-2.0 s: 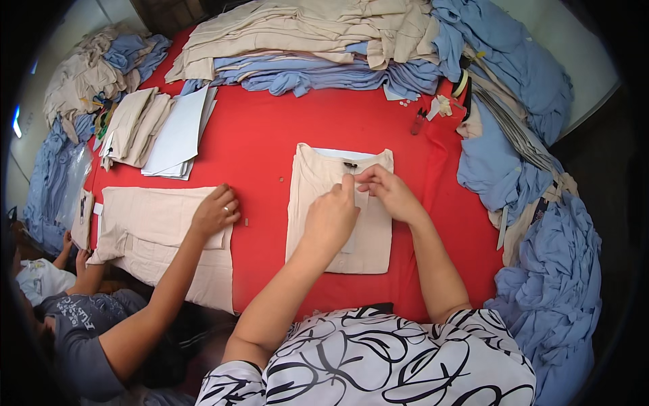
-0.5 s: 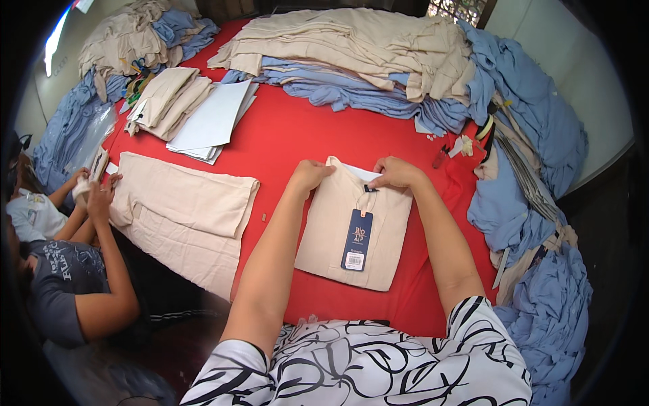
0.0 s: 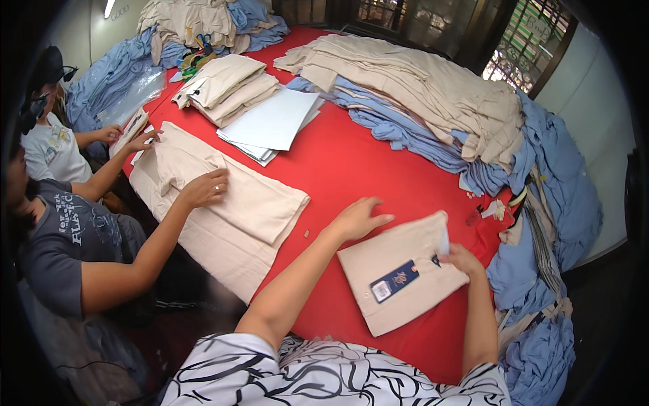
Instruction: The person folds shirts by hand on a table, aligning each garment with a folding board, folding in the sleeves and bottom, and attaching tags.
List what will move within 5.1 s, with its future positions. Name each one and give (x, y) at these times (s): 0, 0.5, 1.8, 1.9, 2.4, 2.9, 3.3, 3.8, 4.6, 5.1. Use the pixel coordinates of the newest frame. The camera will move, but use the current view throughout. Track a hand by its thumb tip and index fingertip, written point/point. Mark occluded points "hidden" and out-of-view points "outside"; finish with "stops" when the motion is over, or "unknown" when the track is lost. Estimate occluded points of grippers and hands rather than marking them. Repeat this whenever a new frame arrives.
folded beige shirt with navy tag: (402, 272) (377, 240) (359, 220) (355, 221) (355, 214) (361, 214) (294, 94) (223, 79) (221, 73) (221, 73)
beige long-sleeved shirt: hidden hidden hidden hidden hidden hidden hidden (407, 72) (433, 93) (375, 287)
left hand: (390, 215)/(375, 203) (338, 243)/(348, 237) (341, 252)/(345, 237) (333, 250)/(338, 237) (302, 234)/(334, 227) (337, 245)/(334, 225) (270, 118)/(271, 107) (202, 92)/(198, 93) (278, 62)/(278, 53) (414, 223)/(403, 207)
right hand: (437, 259)/(433, 253) (415, 239)/(413, 226) (389, 255)/(388, 247) (410, 249)/(400, 237) (372, 262)/(374, 246) (358, 272)/(368, 251) (401, 271)/(402, 259) (448, 251)/(442, 251) (493, 185)/(488, 183) (445, 242)/(445, 232)

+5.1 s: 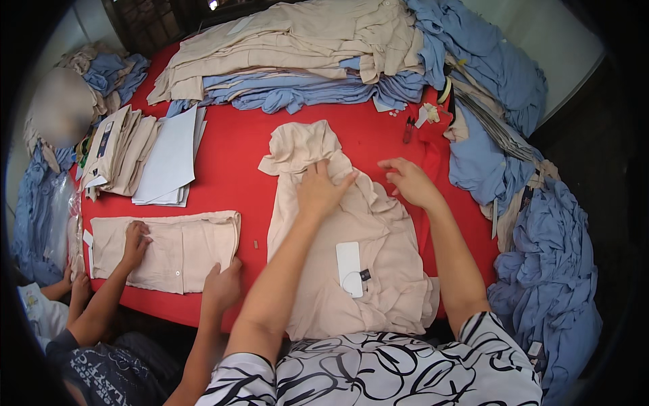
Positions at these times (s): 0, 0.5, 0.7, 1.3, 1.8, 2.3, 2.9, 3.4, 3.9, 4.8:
beige long-sleeved shirt: (350, 249) (350, 252) (354, 202) (345, 208) (345, 235) (338, 239) (338, 229) (338, 221) (341, 225) (324, 220)
left hand: (344, 174)/(326, 165) (160, 204)/(177, 178) (186, 93)/(193, 88) (309, 287)/(303, 286) (234, 318)/(231, 313) (242, 321)/(225, 300) (255, 265)/(240, 247) (242, 173)/(236, 166) (216, 164)/(203, 159) (226, 159)/(212, 156)
right hand: (385, 174)/(380, 165) (537, 232)/(529, 211) (485, 129)/(483, 118) (427, 232)/(437, 232) (477, 279)/(481, 273) (433, 251)/(439, 233) (441, 263)/(454, 242) (411, 163)/(408, 149) (485, 111)/(485, 108) (410, 204)/(405, 194)

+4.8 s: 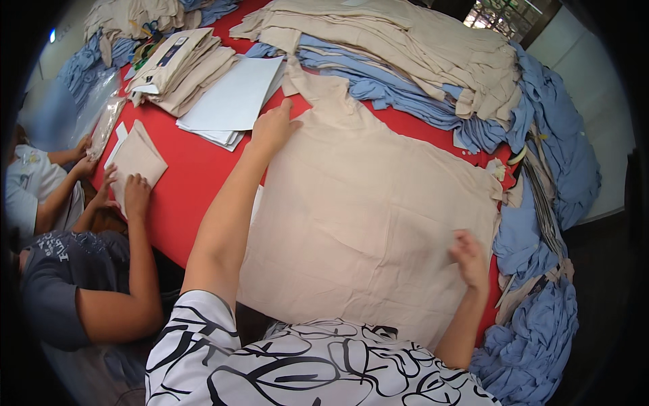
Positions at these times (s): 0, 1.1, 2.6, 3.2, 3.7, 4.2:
beige long-sleeved shirt: (365, 223) (370, 231) (359, 257) stops
gray-beige folding board: hidden (282, 230) (258, 218) stops
left hand: (301, 122)/(288, 112) (294, 244)/(288, 227) (310, 249)/(295, 220) (282, 241)/(284, 209) (288, 243)/(288, 208) (281, 235)/(272, 202)
right hand: (451, 249)/(451, 238) (358, 186)/(348, 177) (307, 174)/(308, 153) (289, 248)/(286, 243) (278, 157)/(285, 154) (278, 159)/(280, 152)

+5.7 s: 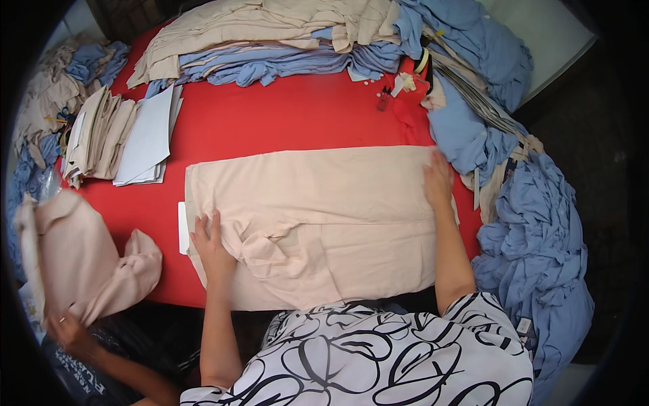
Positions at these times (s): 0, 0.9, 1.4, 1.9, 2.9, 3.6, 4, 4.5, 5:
beige long-sleeved shirt: (324, 225) (306, 215) (304, 216) (304, 224) (303, 234) (303, 235) (307, 234) (310, 232) (317, 229)
left hand: (238, 239)/(216, 212) (195, 165)/(187, 163) (194, 168)/(192, 165) (186, 168)/(186, 162) (229, 252)/(229, 235) (232, 253)/(227, 218) (233, 254)/(225, 213) (234, 256)/(234, 223) (285, 228)/(279, 206)
right hand: (430, 166)/(433, 156) (270, 238)/(261, 213) (269, 237)/(260, 213) (270, 240)/(260, 215) (334, 291)/(323, 285) (378, 186)/(372, 172) (379, 166)/(375, 148) (368, 172)/(374, 165) (365, 168)/(372, 166)

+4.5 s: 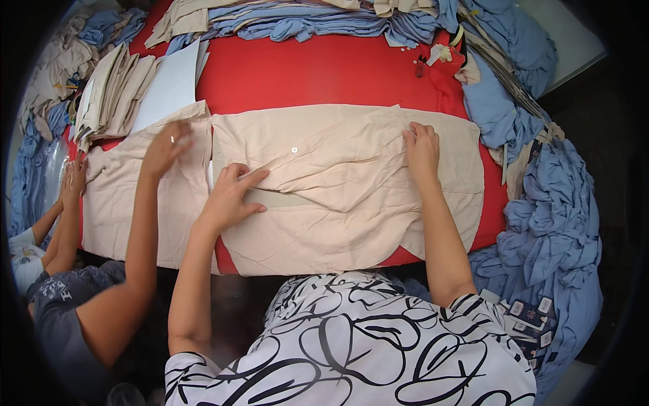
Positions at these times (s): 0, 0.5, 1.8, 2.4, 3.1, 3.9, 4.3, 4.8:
beige long-sleeved shirt: (345, 188) (353, 185) (341, 178) (337, 175) (335, 177) (341, 176) (339, 174) (334, 175)
left hand: (261, 211)/(264, 174) (320, 181)/(315, 157) (270, 187)/(255, 164) (253, 182)/(259, 158) (266, 172)/(263, 158) (290, 164)/(284, 152) (295, 158)/(289, 148) (299, 154)/(291, 148)
right hand: (404, 133)/(410, 127) (402, 128)/(410, 126) (390, 104)/(382, 100) (383, 111)/(378, 106) (386, 117)/(370, 105) (381, 111)/(380, 104) (387, 107)/(386, 102) (315, 142)/(308, 143)

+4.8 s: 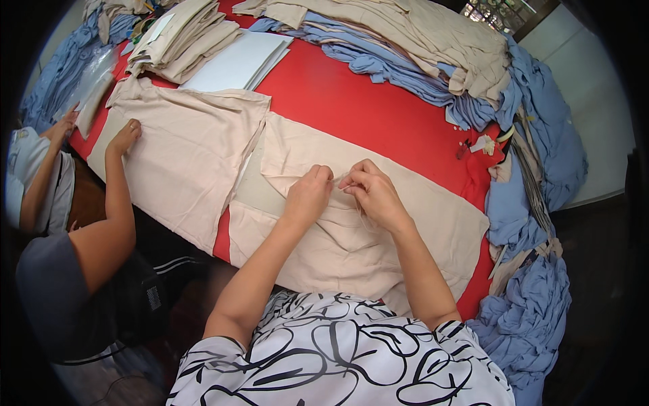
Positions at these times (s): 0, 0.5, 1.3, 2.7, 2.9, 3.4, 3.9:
beige long-sleeved shirt: (355, 218) (355, 216) (364, 217) (364, 214) (364, 215) (368, 223) (368, 219)
red thread snips: (462, 149) (462, 149) (462, 149) (465, 151) (467, 167) (387, 231) (386, 227)
left hand: (332, 185)/(328, 177) (334, 186)/(329, 180) (334, 181)/(329, 177) (360, 206)/(360, 209) (362, 204)/(362, 206) (376, 204)/(374, 200) (378, 207)/(376, 203)
right hand: (353, 183)/(346, 180) (345, 176)/(344, 168) (341, 179)/(341, 179) (464, 149)/(472, 147) (467, 161)/(470, 154) (381, 231)/(374, 225) (382, 230)/(374, 225)

